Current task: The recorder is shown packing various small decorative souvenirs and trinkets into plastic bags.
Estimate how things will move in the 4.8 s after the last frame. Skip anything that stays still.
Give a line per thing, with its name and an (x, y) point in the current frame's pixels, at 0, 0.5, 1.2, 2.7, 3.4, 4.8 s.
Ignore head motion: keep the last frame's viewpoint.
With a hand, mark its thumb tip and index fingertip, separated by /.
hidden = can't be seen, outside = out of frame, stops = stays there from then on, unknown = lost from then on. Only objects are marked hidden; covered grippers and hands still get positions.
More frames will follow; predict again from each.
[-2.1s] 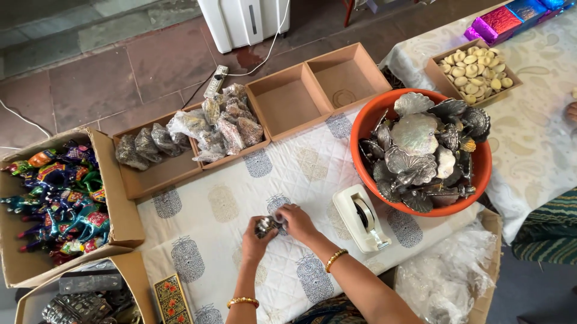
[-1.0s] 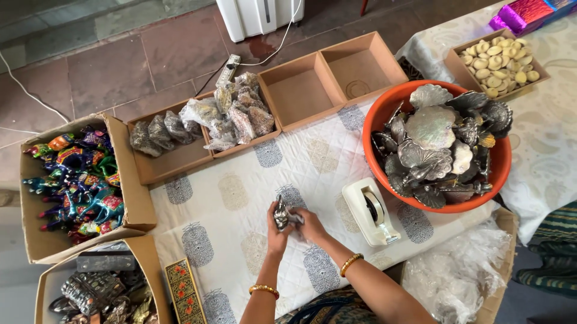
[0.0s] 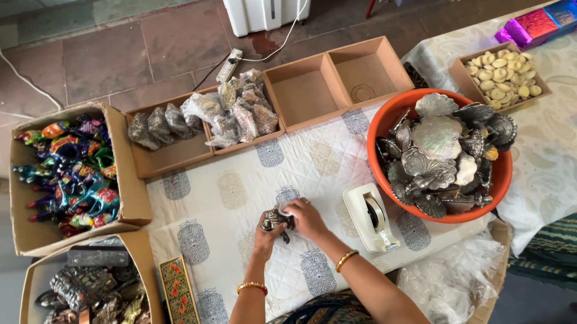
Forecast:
pale pink wiping cloth: (285, 210) (274, 215) (288, 213) (273, 216) (272, 215) (279, 206)
right hand: (296, 214)/(286, 210) (286, 217)/(272, 210) (294, 216)/(286, 212) (285, 217)/(275, 210) (280, 219)/(271, 209) (294, 210)/(274, 200)

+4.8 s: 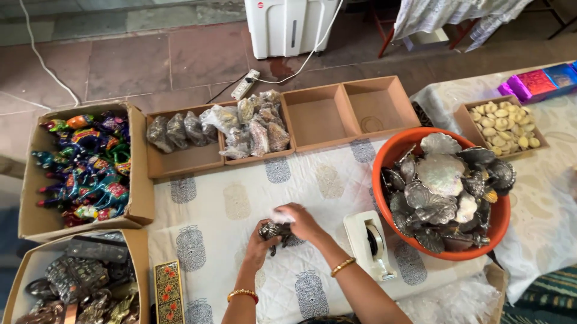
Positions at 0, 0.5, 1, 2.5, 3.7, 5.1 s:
pale pink wiping cloth: (281, 217) (298, 231) (272, 228) (293, 228) (279, 220) (283, 223)
left hand: (281, 240)/(273, 222) (278, 238)/(268, 222) (276, 236)/(266, 222) (280, 236)/(267, 224) (267, 225)/(269, 216) (274, 233)/(267, 220)
right hand: (295, 223)/(277, 210) (305, 235)/(296, 222) (287, 235)/(277, 223) (305, 237)/(295, 225) (285, 230)/(278, 220) (291, 234)/(285, 227)

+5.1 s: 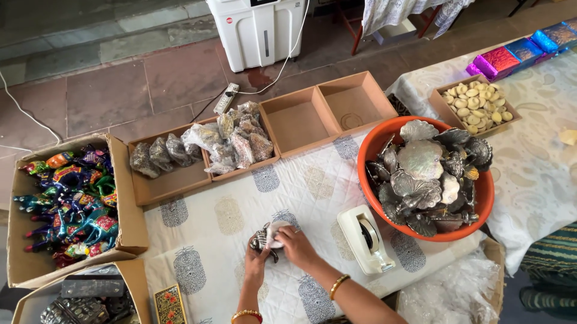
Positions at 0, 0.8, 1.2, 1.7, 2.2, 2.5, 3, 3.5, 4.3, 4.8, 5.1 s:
small silver metal figurine: (262, 241) (266, 240) (261, 240) (265, 240) (263, 242) (266, 240) (268, 237) (270, 234) (270, 234) (266, 227) (267, 235)
pale pink wiping cloth: (276, 233) (276, 248) (269, 241) (285, 259) (267, 241) (284, 233) (251, 247) (298, 228) (273, 227) (268, 241) (297, 246)
left hand: (269, 245)/(261, 233) (270, 245)/(261, 234) (269, 246)/(261, 234) (269, 246)/(261, 236) (270, 246)/(259, 234) (273, 245)/(260, 234) (275, 250)/(273, 242) (283, 242)/(265, 226) (282, 247)/(266, 227) (277, 245)/(264, 227) (277, 248)/(262, 228)
right hand: (285, 243)/(278, 237) (281, 256)/(276, 245) (273, 250)/(271, 236) (285, 257)/(282, 252) (273, 241)/(265, 236) (295, 234)/(286, 229) (263, 246)/(248, 244) (305, 228)/(295, 217) (284, 223)/(275, 225) (279, 246)/(262, 236) (300, 244)/(290, 234)

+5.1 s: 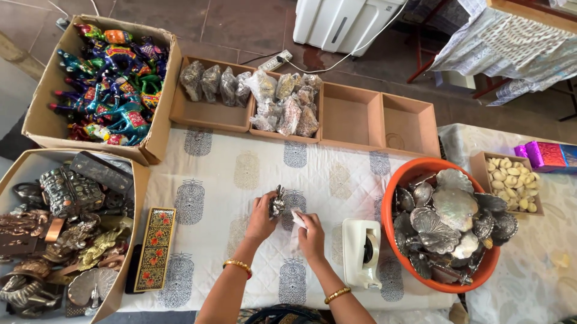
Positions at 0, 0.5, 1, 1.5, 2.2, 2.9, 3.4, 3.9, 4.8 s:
small silver metal figurine: (277, 203) (277, 199) (279, 198) (283, 196) (283, 199) (281, 199) (275, 195) (264, 203) (263, 205)
pale pink wiping cloth: (298, 226) (291, 201) (285, 209) (288, 203) (294, 202) (289, 210) (302, 202) (285, 208) (294, 210)
left hand: (279, 219)/(276, 195) (273, 211)/(274, 190) (272, 208)/(279, 187) (267, 204)/(280, 185) (280, 215)/(280, 190) (279, 211)/(276, 191) (276, 205)/(266, 190) (264, 199)/(257, 196) (262, 201)/(253, 197)
right hand: (301, 226)/(296, 213) (296, 203)/(291, 189) (279, 214)/(288, 200) (282, 213)/(283, 202) (293, 207)/(288, 199) (290, 207)/(286, 201) (300, 206)/(293, 200) (286, 213)/(279, 203) (289, 210)/(285, 202)

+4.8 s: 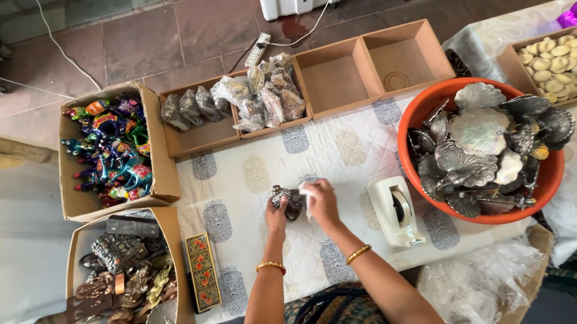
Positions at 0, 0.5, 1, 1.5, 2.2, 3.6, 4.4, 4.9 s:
small silver metal figurine: (286, 201) (284, 197) (285, 196) (293, 194) (292, 185) (289, 171) stops
pale pink wiping cloth: (308, 198) (289, 209) (290, 207) (331, 199) (335, 196) (340, 182) stops
left hand: (285, 197)/(278, 195) (283, 199)/(277, 194) (288, 199)/(281, 194) (294, 204)/(296, 184) (283, 183)/(299, 178) (303, 223)/(302, 194) (306, 234)/(311, 208) (316, 231)/(321, 212)
right hand: (307, 198)/(300, 192) (293, 223)/(289, 217) (296, 223)/(290, 218) (336, 209)/(328, 194) (333, 216)/(329, 195) (466, 274)/(467, 263) (456, 270)/(465, 265) (487, 245)/(487, 245)

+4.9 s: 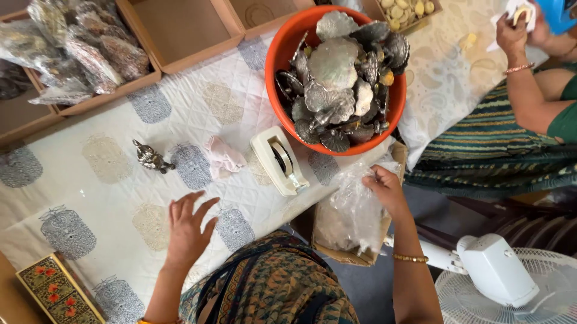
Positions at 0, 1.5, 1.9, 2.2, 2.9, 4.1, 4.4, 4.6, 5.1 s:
clear plastic bag: (358, 205) (222, 226) (219, 230) (214, 235) (212, 230) (212, 247) (191, 241) (195, 223) (191, 181)
left hand: (214, 218)/(214, 196) (194, 242)/(181, 203) (175, 225)/(169, 221) (180, 242)/(177, 209) (174, 202)/(178, 202) (188, 238)/(191, 226) (150, 217)/(152, 199) (143, 201)/(141, 196) (135, 150)/(129, 151)
right hand: (364, 179)/(364, 178) (231, 180)/(231, 174) (239, 196)/(237, 180) (229, 206)/(225, 184) (226, 200)/(228, 198) (222, 213)/(224, 211) (213, 219)/(207, 208) (215, 201)/(217, 198) (201, 140)/(208, 135)

